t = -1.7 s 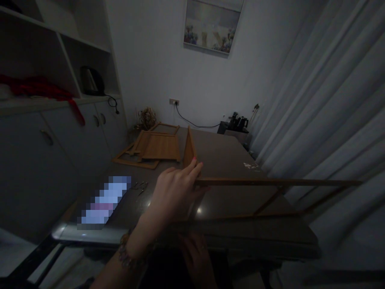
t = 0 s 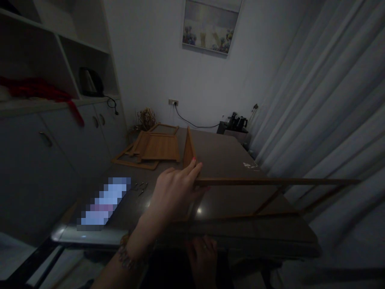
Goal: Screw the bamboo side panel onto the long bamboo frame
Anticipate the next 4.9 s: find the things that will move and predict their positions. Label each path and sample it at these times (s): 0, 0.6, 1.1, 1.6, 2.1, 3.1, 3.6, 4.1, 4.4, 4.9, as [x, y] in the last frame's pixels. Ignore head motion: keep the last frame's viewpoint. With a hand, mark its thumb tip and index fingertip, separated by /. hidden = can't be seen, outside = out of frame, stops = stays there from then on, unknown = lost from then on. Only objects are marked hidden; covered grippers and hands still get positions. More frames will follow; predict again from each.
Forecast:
right hand: [190, 242]/[190, 250] [191, 239]/[187, 239] [187, 247]/[185, 238] [186, 247]/[180, 244] [193, 242]/[190, 231] [189, 239]/[185, 232] [186, 245]/[182, 239] [186, 247]/[181, 241] [190, 242]/[186, 230] [190, 241]/[186, 227]

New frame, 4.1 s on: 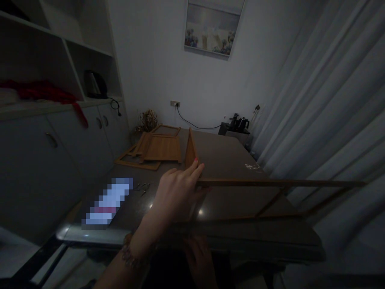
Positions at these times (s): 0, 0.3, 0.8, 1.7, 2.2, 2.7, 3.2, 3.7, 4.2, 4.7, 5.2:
right hand: [187, 248]/[183, 242] [192, 243]/[188, 231] [192, 242]/[188, 228] [195, 240]/[192, 233] [195, 237]/[194, 233] [193, 238]/[189, 243] unknown

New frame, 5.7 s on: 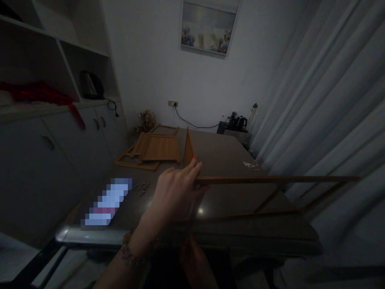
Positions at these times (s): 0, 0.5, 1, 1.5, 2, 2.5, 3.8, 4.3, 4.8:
right hand: [193, 235]/[186, 243] [190, 235]/[187, 244] [190, 235]/[188, 237] [187, 238]/[187, 234] [200, 235]/[189, 236] [183, 238]/[184, 231] [193, 237]/[191, 237] [189, 241]/[188, 236] [187, 238]/[180, 240]

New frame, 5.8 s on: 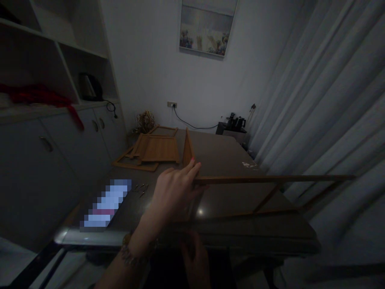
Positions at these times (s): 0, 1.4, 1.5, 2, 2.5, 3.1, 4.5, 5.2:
right hand: [184, 242]/[183, 234] [194, 238]/[188, 243] [192, 239]/[190, 236] [188, 242]/[185, 241] [191, 240]/[183, 237] [189, 246]/[188, 234] [191, 243]/[189, 234] [191, 240]/[185, 235]

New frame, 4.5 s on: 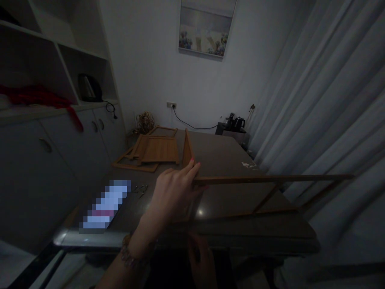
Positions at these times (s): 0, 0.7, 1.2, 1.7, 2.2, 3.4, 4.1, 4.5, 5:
right hand: [191, 244]/[189, 235] [191, 241]/[185, 236] [184, 248]/[179, 238] [187, 246]/[186, 232] [191, 242]/[191, 236] [188, 241]/[184, 241] [192, 241]/[192, 234] [193, 239]/[189, 234] [196, 238]/[189, 241]

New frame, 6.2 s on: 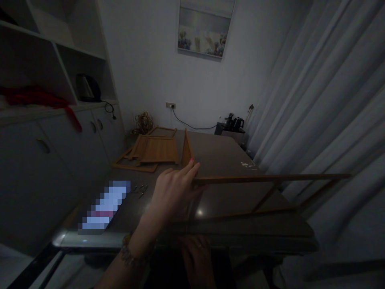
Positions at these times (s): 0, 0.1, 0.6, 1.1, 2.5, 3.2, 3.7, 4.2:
right hand: [185, 248]/[177, 240] [184, 247]/[177, 240] [187, 246]/[186, 232] [188, 246]/[190, 234] [189, 241]/[188, 245] [193, 240]/[193, 240] [190, 244]/[188, 244] [191, 240]/[192, 234]

